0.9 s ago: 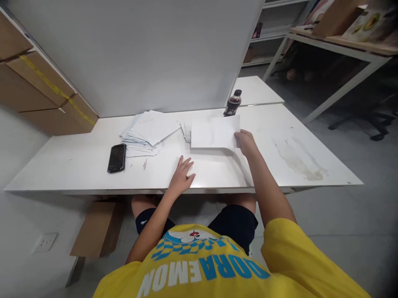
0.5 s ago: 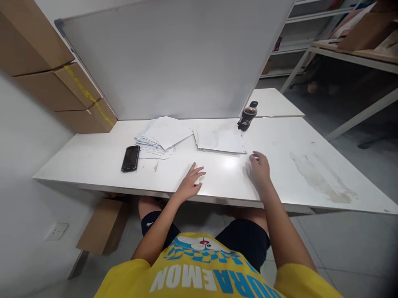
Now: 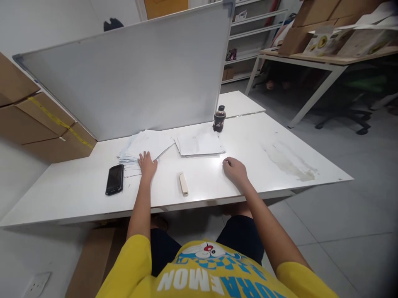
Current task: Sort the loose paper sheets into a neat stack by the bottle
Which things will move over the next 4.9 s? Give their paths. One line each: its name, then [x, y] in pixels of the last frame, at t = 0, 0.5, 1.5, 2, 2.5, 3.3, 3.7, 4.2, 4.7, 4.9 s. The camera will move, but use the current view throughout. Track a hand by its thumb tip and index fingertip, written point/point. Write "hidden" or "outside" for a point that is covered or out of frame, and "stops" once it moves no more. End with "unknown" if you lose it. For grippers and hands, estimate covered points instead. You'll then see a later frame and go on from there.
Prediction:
thin set of white paper sheets: [155, 144] [159, 146] [196, 149] [205, 171] [218, 175] [227, 176] [233, 189] [210, 213] [218, 205] [217, 203]
printed white paper sheet: hidden hidden hidden [190, 146] [130, 140] [137, 151] stops
left hand: [155, 160]/[150, 152] [158, 160]/[155, 151] [175, 164]/[173, 165] [171, 165]/[174, 170] [143, 158]/[139, 155] [201, 185]/[197, 174] [205, 197]/[206, 192] [189, 220]/[191, 218] [186, 211]/[194, 205] [184, 206]/[191, 192]
right hand: [226, 162]/[223, 164] [226, 162]/[223, 165] [210, 164]/[215, 151] [222, 168]/[221, 164] [235, 174]/[235, 169] [242, 179]/[247, 172] [249, 186]/[252, 185] [235, 204]/[230, 200] [239, 200]/[239, 194] [237, 197]/[236, 191]

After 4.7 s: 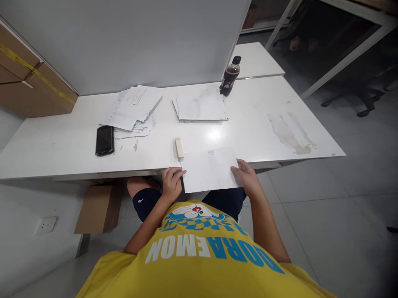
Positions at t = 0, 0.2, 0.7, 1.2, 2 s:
thin set of white paper sheets: [210, 170] [209, 168] [208, 168] [213, 119] [202, 107]
left hand: [177, 174]/[186, 169] [176, 169]/[184, 157] [177, 162]/[184, 158] [176, 140]/[177, 132] [190, 89]/[189, 88]
right hand: [230, 166]/[230, 161] [228, 163]/[228, 159] [227, 163]/[226, 158] [235, 119]/[236, 112] [194, 124]/[193, 125]

